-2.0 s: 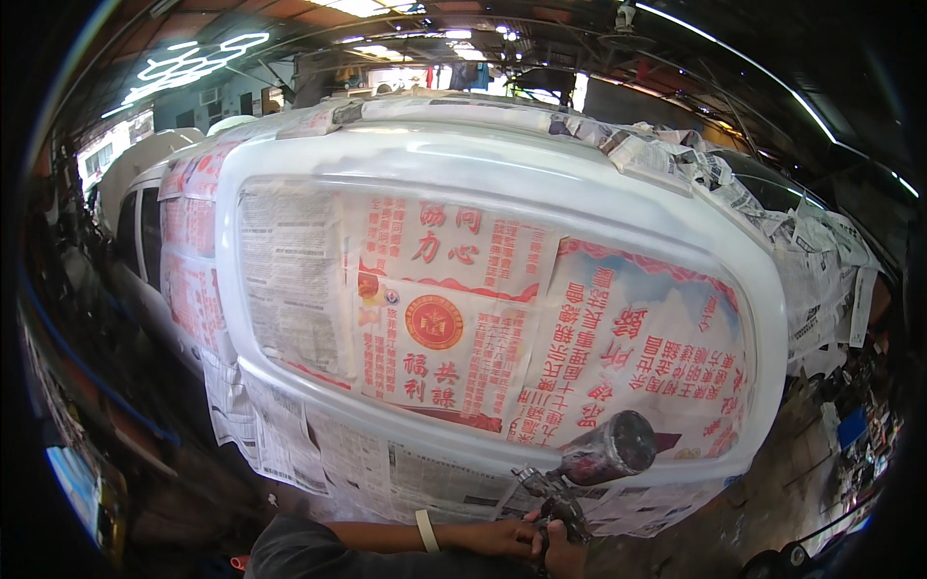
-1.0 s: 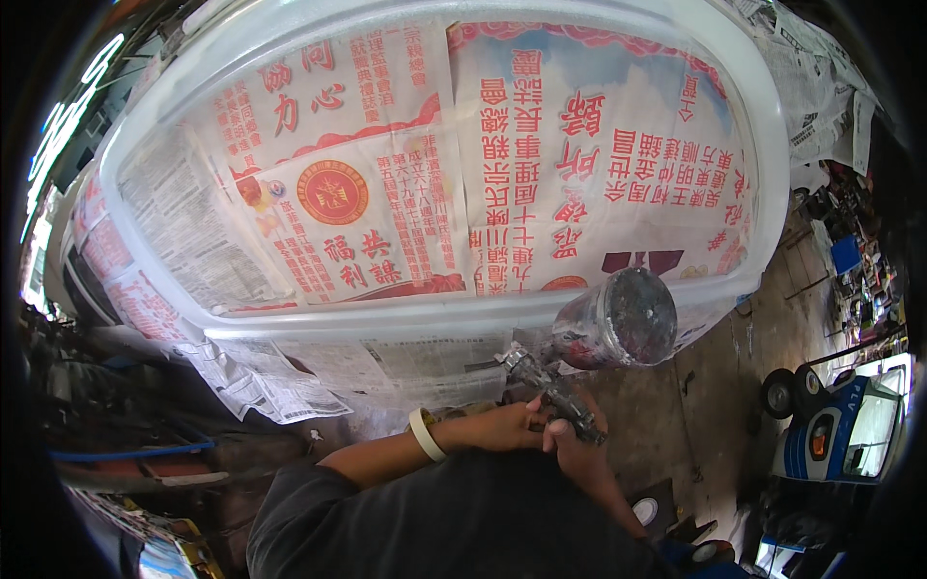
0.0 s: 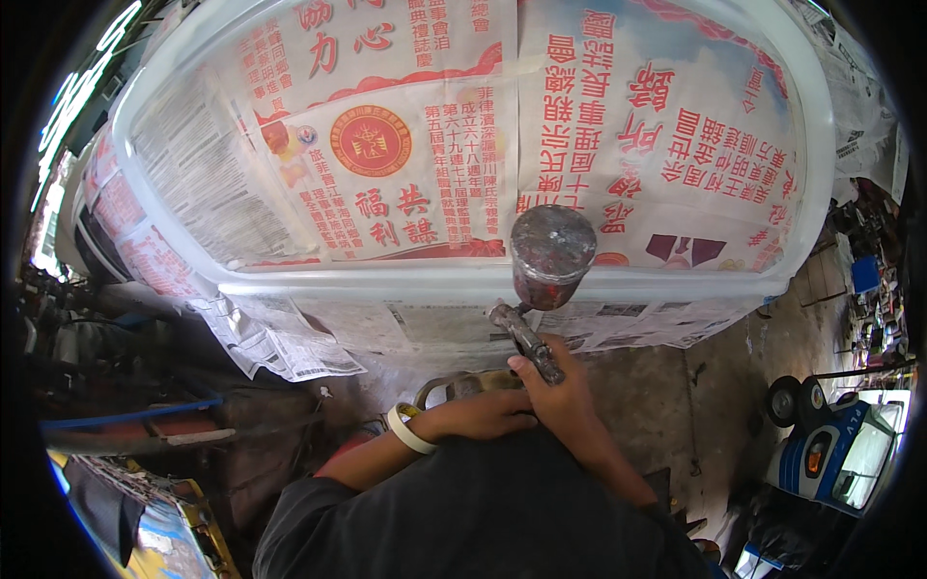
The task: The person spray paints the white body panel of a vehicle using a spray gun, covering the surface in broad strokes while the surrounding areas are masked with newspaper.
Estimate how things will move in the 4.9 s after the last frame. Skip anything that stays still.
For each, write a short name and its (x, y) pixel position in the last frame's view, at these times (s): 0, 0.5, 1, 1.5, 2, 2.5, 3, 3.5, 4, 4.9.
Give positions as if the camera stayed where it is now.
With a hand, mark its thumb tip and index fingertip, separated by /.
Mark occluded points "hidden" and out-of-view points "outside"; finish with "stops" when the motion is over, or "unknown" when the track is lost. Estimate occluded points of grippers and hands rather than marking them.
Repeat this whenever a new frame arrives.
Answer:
metal spray gun with paint cup: (536, 303) (584, 314) (711, 327) (766, 328) (810, 335) (818, 335) (821, 329) (805, 337) (815, 317) (751, 340)
dark red air hose: hidden hidden (626, 471) (649, 465) (678, 454) (675, 433) (680, 428) (675, 449) (676, 453) (658, 481)
left hand: (533, 424)/(545, 413) (545, 428)/(556, 421) (554, 429)/(566, 424) (544, 418)/(556, 413) (539, 412)/(552, 407) (538, 405)/(549, 402) (537, 404)/(548, 400) (536, 404)/(550, 399) (526, 404)/(537, 400) (544, 411)/(553, 406)
right hand: (514, 364)/(528, 347) (556, 364)/(569, 352) (676, 355)/(677, 356) (741, 343)/(735, 350) (792, 337)/(782, 345) (809, 325)/(797, 329) (811, 325)/(797, 327) (794, 340)/(782, 342) (802, 317)/(793, 329) (730, 365)/(727, 367)

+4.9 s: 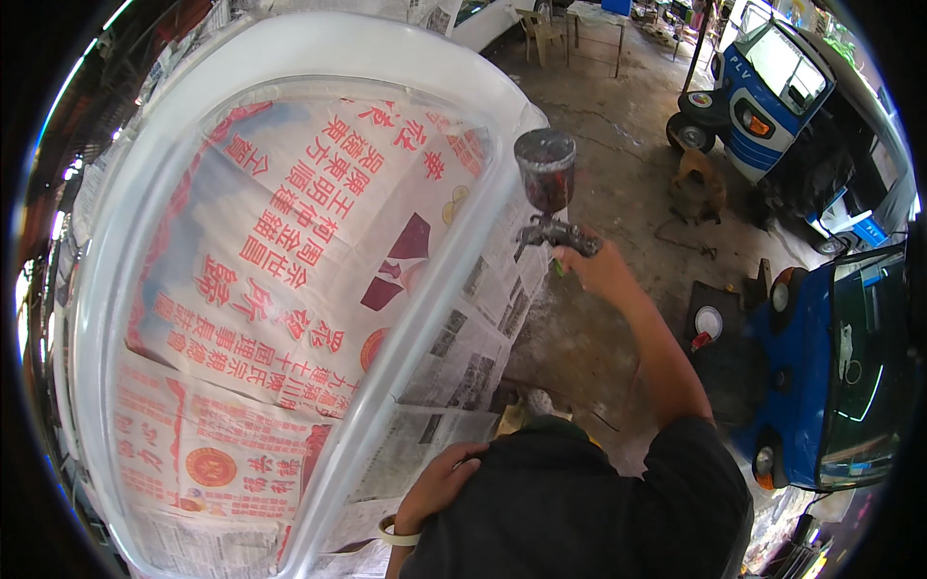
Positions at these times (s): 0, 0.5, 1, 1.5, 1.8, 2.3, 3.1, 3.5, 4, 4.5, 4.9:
metal spray gun with paint cup: (549, 208) (561, 187) (586, 144) (557, 193) (543, 261) (472, 427) (488, 434) (529, 372) (520, 291) (537, 274) (473, 374)
dark red air hose: (633, 384) (638, 378) (635, 373) (629, 395) (620, 413) (623, 453) (623, 436) (604, 436) (572, 434) (571, 435) hidden
left hand: (476, 464)/(485, 449) (478, 464)/(486, 448) (474, 466)/(483, 451) (477, 469)/(486, 453) (483, 470)/(493, 453) (490, 469)/(499, 448) (503, 477)/(510, 464) (501, 489)/(508, 469) (476, 502)/(476, 483) stops
right hand: (558, 249)/(566, 247) (567, 231)/(569, 232) (576, 185)/(591, 182) (556, 241)/(578, 223) (552, 324)/(564, 299) (494, 475)/(485, 448) (502, 481)/(498, 458) (525, 423)/(534, 401) (511, 339)/(523, 329) (519, 323)/(536, 311) (485, 424)/(495, 400)

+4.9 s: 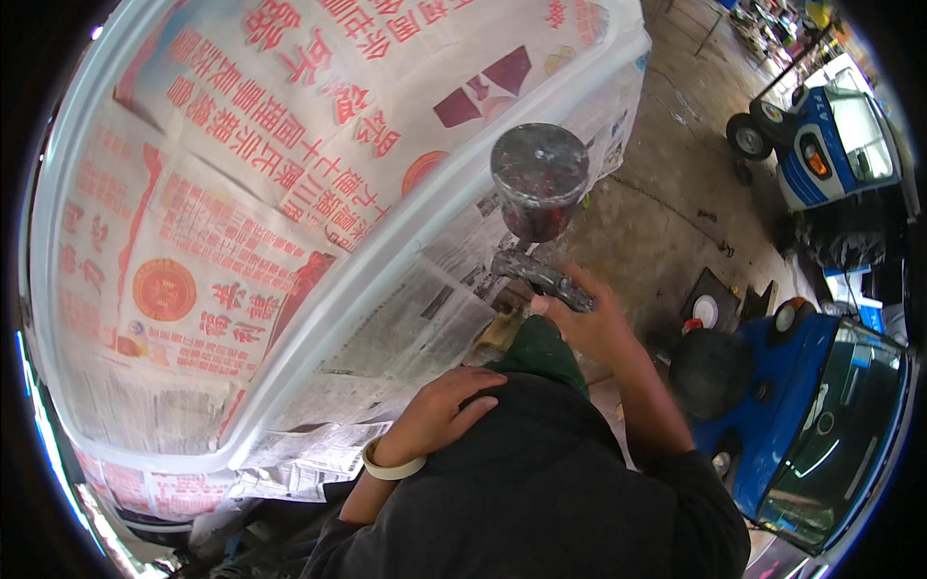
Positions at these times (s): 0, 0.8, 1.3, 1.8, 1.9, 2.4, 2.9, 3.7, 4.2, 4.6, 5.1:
metal spray gun with paint cup: (536, 237) (436, 294) (320, 372) (375, 294) (419, 262) (576, 110) hidden hidden hidden hidden hidden
dark red air hose: hidden hidden hidden hidden hidden (626, 431) (778, 126) (781, 133) (772, 142) (727, 135) (630, 204)
left hand: (493, 404)/(502, 380) (502, 441)/(511, 414) (473, 475)/(482, 446) (491, 461)/(503, 432) (497, 459)/(513, 429) (527, 418)/(545, 388) (652, 353)/(681, 304) (650, 354)/(672, 337) (643, 342)/(661, 329) (610, 332)/(621, 331) (495, 348)/(508, 337)
right hand: (536, 299)/(546, 278) (447, 366)/(455, 337) (357, 422)/(357, 392) (395, 363)/(413, 339) (428, 334)/(447, 316) (618, 193)/(587, 187) unknown

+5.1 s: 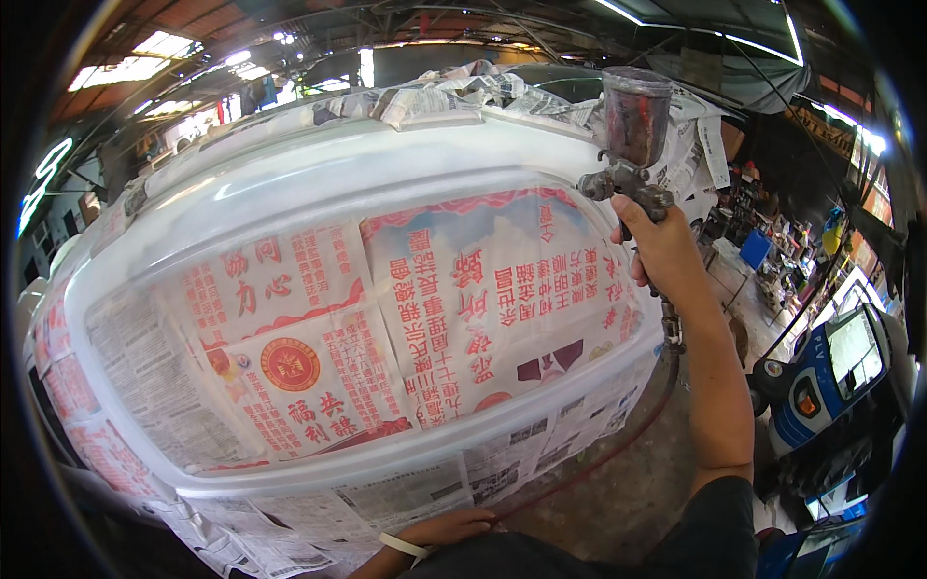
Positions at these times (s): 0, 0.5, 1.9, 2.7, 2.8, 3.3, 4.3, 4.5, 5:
metal spray gun with paint cup: (630, 168) (549, 157) (505, 180) (430, 194) (391, 196) (232, 226) (80, 284) (72, 286) (132, 228)
dark red air hose: (614, 453) (597, 441) (576, 448) (564, 458) (554, 456) (487, 445) (397, 421) (388, 421) (509, 430)
left hand: (489, 529)/(499, 526) (473, 533)/(483, 526) (461, 535)/(469, 528) (456, 540)/(465, 530) (449, 543)/(459, 533) (420, 552)/(429, 543) (408, 554)/(419, 544) (409, 554)/(420, 544) (427, 555)/(436, 542)
right hand: (617, 196)/(621, 220) (539, 193)/(554, 213) (485, 230)/(507, 225) (424, 254)/(447, 244) (378, 260)/(409, 248) (228, 284)/(267, 275) (80, 321)/(109, 298) (75, 329)/(101, 302) (127, 271)/(172, 253)

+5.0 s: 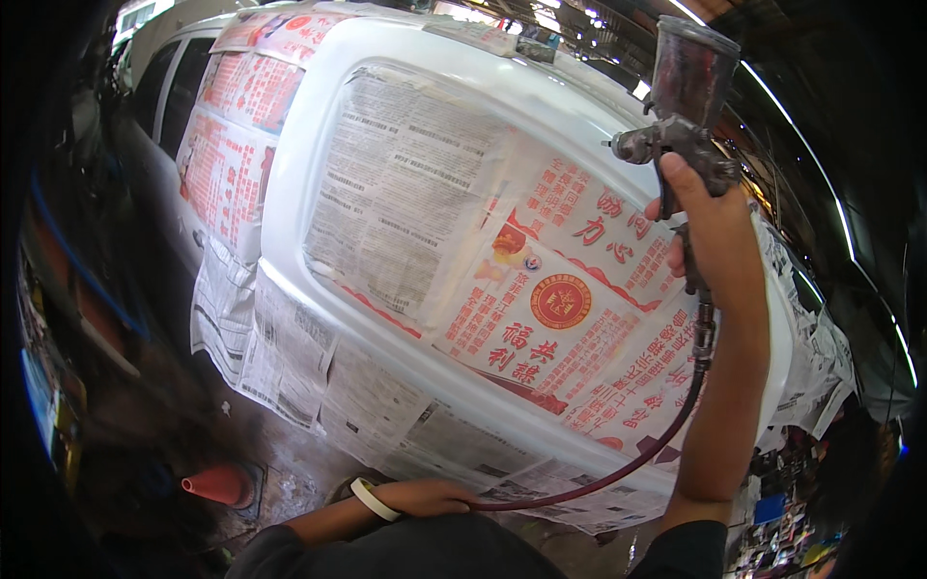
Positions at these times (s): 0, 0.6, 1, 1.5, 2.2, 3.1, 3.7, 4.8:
metal spray gun with paint cup: (676, 132) (634, 51) (757, 148) (749, 119) (727, 89) (777, 155) (817, 225) (746, 129)
dark red air hose: (626, 472) (666, 419) (724, 491) (742, 447) (720, 428) (741, 475) (751, 515) (722, 450)
left hand: (466, 511)/(476, 506) (498, 526)/(513, 518) (516, 540)/(529, 536) (545, 544)/(550, 540) (549, 537)/(551, 533) (575, 562)/(579, 556) (583, 566)/(585, 563) (573, 554)/(583, 548)
right hand: (658, 151)/(660, 175) (610, 41)/(636, 97) (759, 141)/(754, 187) (749, 113)/(740, 149) (720, 82)/(716, 113) (779, 151)/(768, 184) (815, 218)/(812, 259) (740, 122)/(730, 160)

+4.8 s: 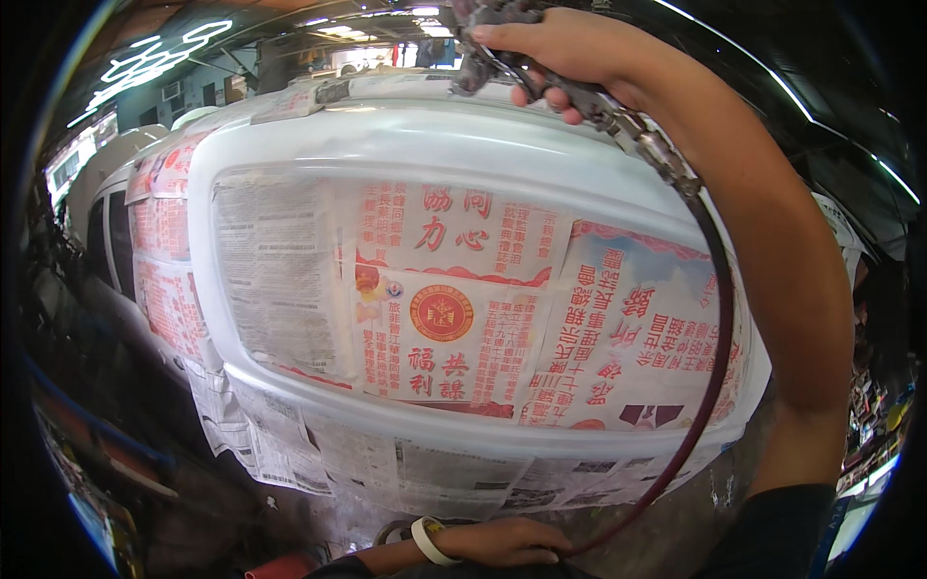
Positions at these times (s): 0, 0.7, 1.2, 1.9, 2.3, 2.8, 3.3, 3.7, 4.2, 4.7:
metal spray gun with paint cup: (495, 33) (686, 95) (821, 192) (810, 194) (669, 88) (346, 39) (326, 33) outside (419, 11) (251, 64)
dark red air hose: (708, 398) (784, 483) (784, 532) (779, 525) (779, 466) (653, 363) (633, 345) (737, 398) (683, 366) (561, 346)
left hand: (553, 560)/(569, 551) (569, 578)/(585, 572) outside/(587, 575) outside/(583, 574) (553, 575)/(570, 567) (516, 560)/(534, 546) (512, 559)/(530, 546) (527, 568)/(546, 555) (510, 560)/(531, 546) (487, 550)/(505, 535)
right hand: (478, 33)/(503, 79) (678, 94)/(702, 142) (822, 194)/(817, 224) (809, 200)/(806, 226) (674, 99)/(692, 141) (317, 55)/(374, 84) (301, 48)/(361, 71) outside/(521, 40) (400, 12)/(461, 45) (229, 73)/(277, 95)

